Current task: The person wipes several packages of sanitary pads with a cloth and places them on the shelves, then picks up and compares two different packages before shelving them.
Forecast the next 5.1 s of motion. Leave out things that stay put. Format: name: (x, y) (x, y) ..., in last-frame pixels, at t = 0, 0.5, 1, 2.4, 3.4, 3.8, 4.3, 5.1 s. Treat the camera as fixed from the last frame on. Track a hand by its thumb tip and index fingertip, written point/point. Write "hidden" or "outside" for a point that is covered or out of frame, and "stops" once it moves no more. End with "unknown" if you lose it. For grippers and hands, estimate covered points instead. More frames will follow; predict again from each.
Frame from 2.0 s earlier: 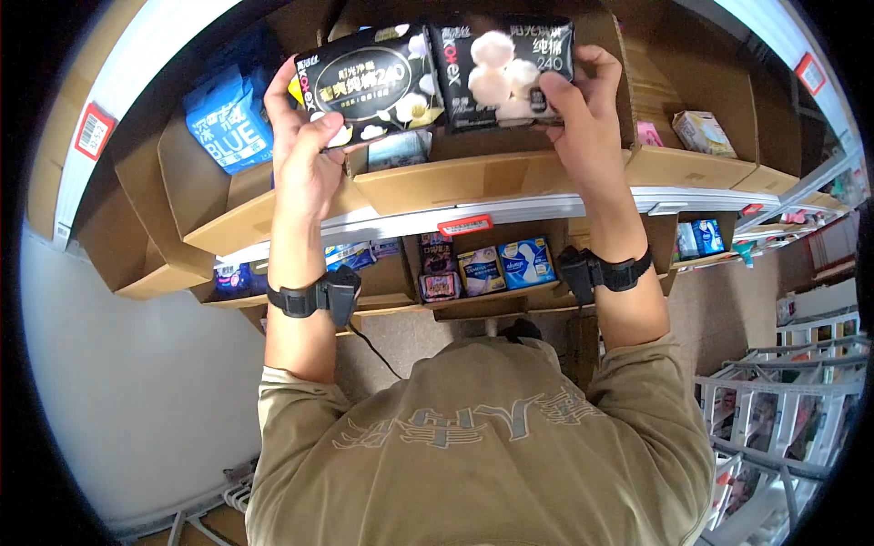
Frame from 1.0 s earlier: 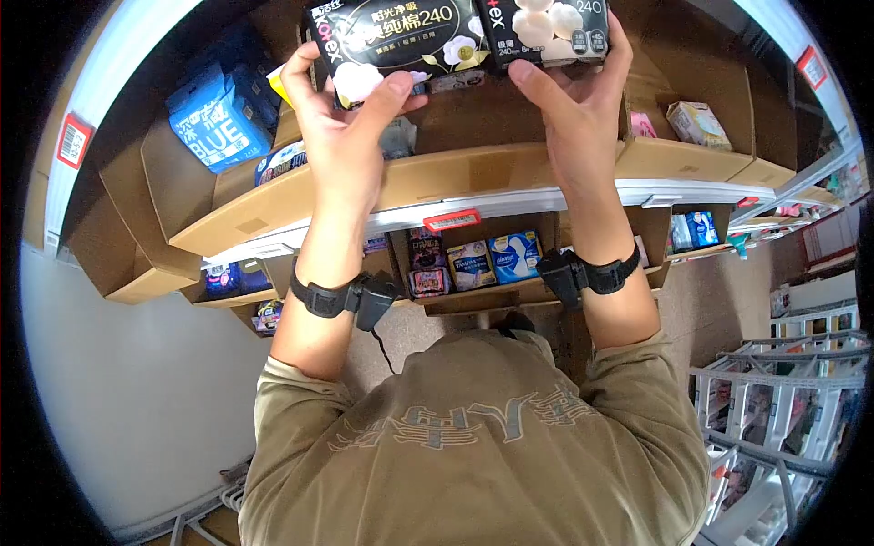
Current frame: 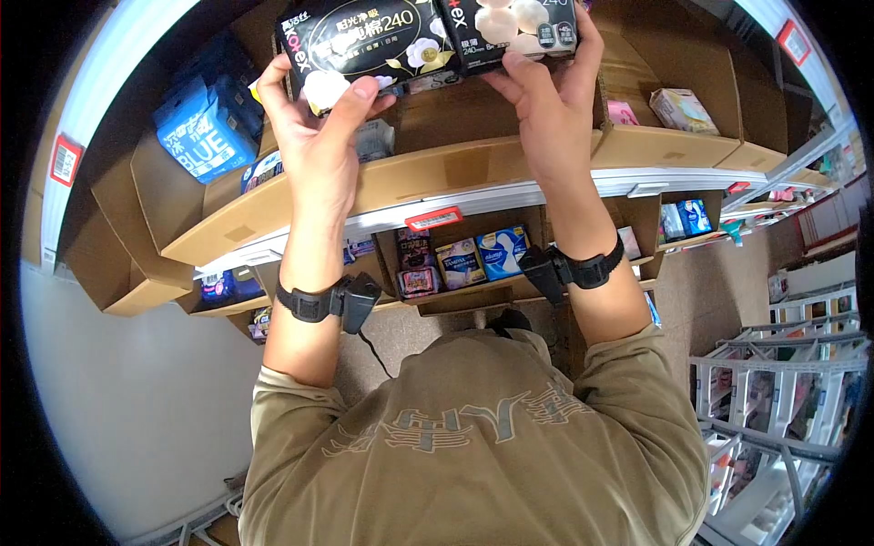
black Kotex pad pack with gold oval and flowers: (366, 45) (365, 48) (357, 48) (414, 91) (470, 75) (373, 102) (298, 79) (303, 80)
black Kotex pad pack with cotton bolls: (511, 26) (468, 190) (426, 216) (516, 247) (506, 235) (466, 239) (520, 34) (467, 45)
left hand: (365, 79)/(302, 49) (340, 73)/(297, 52) (338, 77)/(291, 57) (446, 182)/(434, 173) (434, 172)/(392, 72) (356, 129)/(344, 79) (268, 128)/(260, 78) (274, 124)/(278, 65)
right hand: (516, 41)/outside (500, 179)/(500, 25) (452, 217)/(424, 81) (571, 204)/(476, 97) (566, 196)/(487, 96) (516, 245)/(452, 83) (559, 57)/(568, 34) (496, 61)/(518, 37)

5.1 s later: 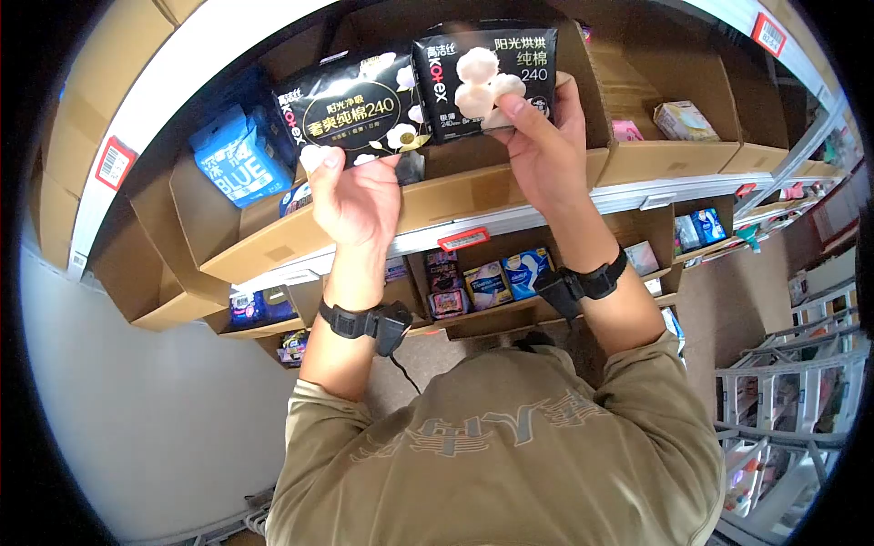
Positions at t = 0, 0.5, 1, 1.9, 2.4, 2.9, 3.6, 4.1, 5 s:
black Kotex pad pack with gold oval and flowers: (352, 112) (356, 109) (359, 111) (478, 87) (645, 67) (673, 81) (692, 98) (687, 100) (580, 72)
black Kotex pad pack with cotton bolls: (488, 82) (490, 81) (495, 80) (594, 84) (689, 91) (703, 92) (721, 104) (718, 104) (638, 33)
left hand: (329, 148)/(328, 98) (338, 145)/(334, 97) (345, 142)/(334, 102) (481, 120)/(464, 79) (667, 94)/(597, 34) (706, 121)/(635, 51) (726, 150)/(654, 71) (716, 151)/(650, 73) (610, 100)/(545, 67)
right hand: (513, 95)/(529, 72) (551, 91)/(534, 70) (540, 96)/(537, 75) (648, 97)/(649, 90) (752, 120)/(740, 87) (762, 112)/(745, 83) (770, 132)/(755, 94) (765, 130)/(752, 92) (657, 28)/(651, 15)

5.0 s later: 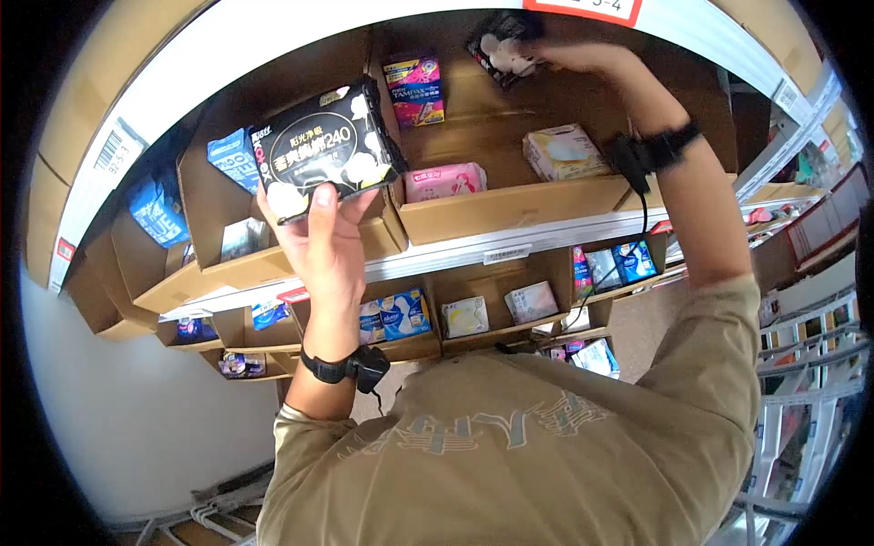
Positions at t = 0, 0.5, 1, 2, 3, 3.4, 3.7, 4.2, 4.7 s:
black Kotex pad pack with gold oval and flowers: (322, 147) (323, 176) (343, 160) (458, 90) (476, 91) stops
black Kotex pad pack with cotton bolls: (503, 49) (524, 79) (514, 78) (520, 87) stops
blue cloth: hidden hidden hidden hidden (568, 414) (568, 414) (578, 410) (589, 403) (570, 398)
left hand: (324, 184)/(279, 157) (334, 212)/(267, 177) (353, 197)/(283, 158) (470, 209)/(464, 159) (444, 314)/(445, 315) (566, 381)/(568, 390) (606, 403)/(609, 404) (589, 406)/(604, 400) (582, 392)/(587, 388)
right hand: (510, 38)/(509, 23) (511, 70)/(521, 45) (490, 64)/(495, 30) (480, 77)/(466, 41) (615, 398)/(630, 338) (581, 428)/(590, 430) (567, 429)/(579, 439) (584, 416)/(584, 417) (552, 458)/(576, 454)

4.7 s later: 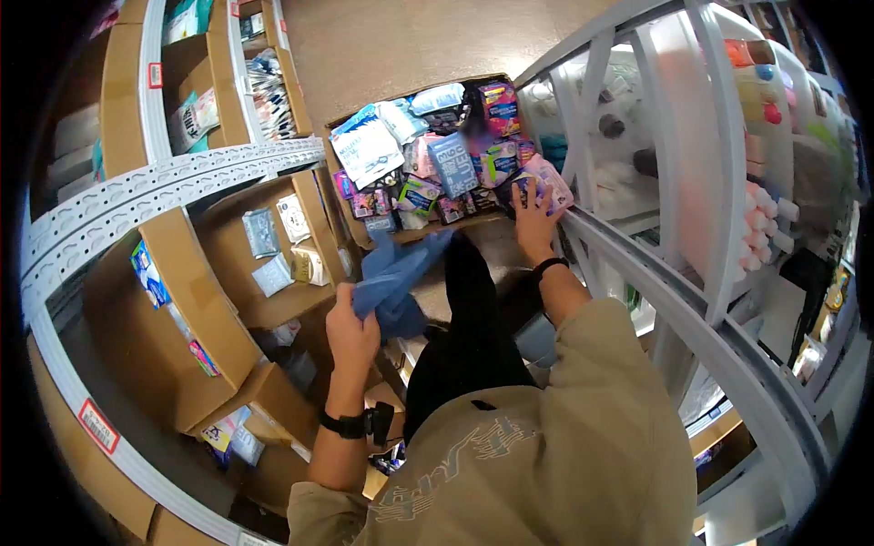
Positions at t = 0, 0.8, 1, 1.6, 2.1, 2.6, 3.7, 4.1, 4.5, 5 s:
blue cloth: (393, 280) (353, 509) (378, 536) outside outside outside outside (300, 502) (236, 384) (242, 360)
navy and pink Sofy XL pack: (537, 190) outside outside outside outside outside outside outside outside outside
left hand: (369, 300)/(362, 285) outside outside outside outside outside outside outside outside outside
right hand: (523, 218)/(519, 181) outside outside outside outside outside outside outside outside outside

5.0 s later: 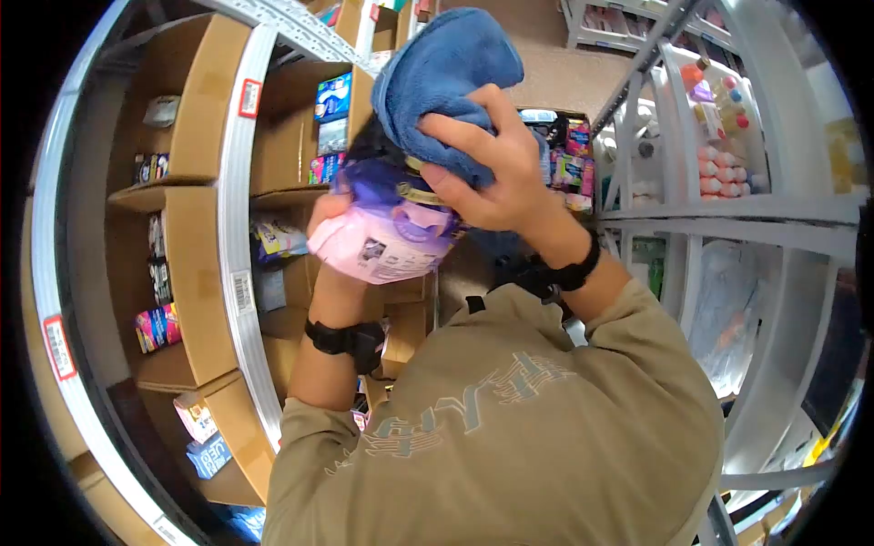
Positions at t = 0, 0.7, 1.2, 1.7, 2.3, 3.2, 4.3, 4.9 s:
blue cloth: (444, 89) (549, 120) (550, 162) (550, 162) hidden hidden hidden hidden
navy and pink Sofy XL pack: (389, 207) (407, 191) (365, 251) (324, 539) outside outside outside outside
left hand: (346, 180)/(406, 158) (395, 195)/(380, 155) (382, 319)/(288, 254) outside/(298, 531) outside outside outside outside
right hand: (429, 164)/(428, 125) (535, 123)/(546, 112) (378, 267)/(368, 227) (315, 541)/(291, 516) outside outside outside outside

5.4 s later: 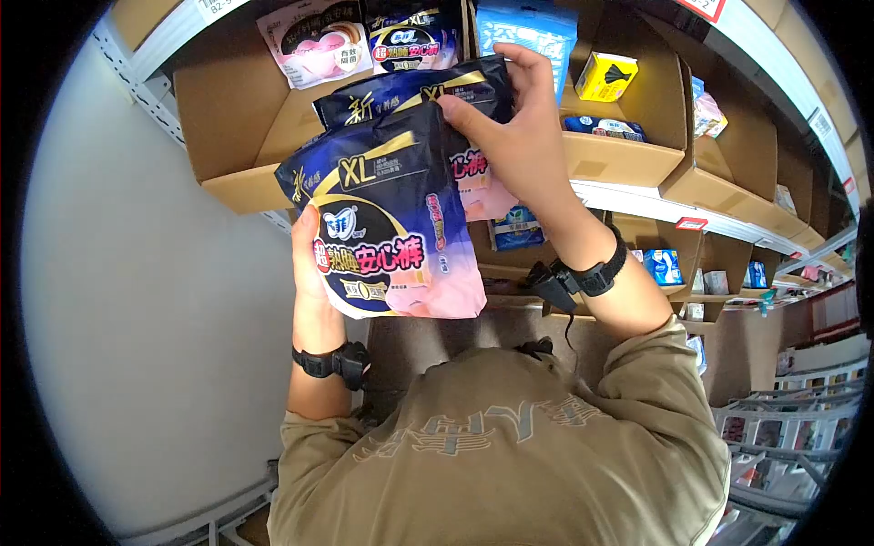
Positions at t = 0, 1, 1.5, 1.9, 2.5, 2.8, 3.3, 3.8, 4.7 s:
navy and pink Sofy XL pack: (385, 218) (375, 199) (384, 202) (329, 153) (375, 70) (385, 68) (384, 76) (316, 148) (264, 120)
navy and pink Sofy XL pack: (451, 120) (446, 112) (446, 112) (442, 100) (453, 120) (453, 120) (453, 120) (436, 152) (414, 66)
left hand: (302, 198)/(347, 180) (299, 178)/(344, 164) (315, 187)/(344, 166) (245, 153)/(291, 120) (259, 55)/(312, 14) (263, 65)/(315, 27) (271, 57)/(319, 25) (252, 175)/(299, 124) (211, 142)/(223, 123)
right hand: (448, 97)/(496, 51) (443, 240)/(425, 167) (465, 204)/(467, 119) (454, 161)/(494, 79) (500, 135)/(514, 85) (458, 189)/(419, 173) (437, 193)/(392, 162) (429, 165)/(450, 73) (430, 48)/(408, 40)

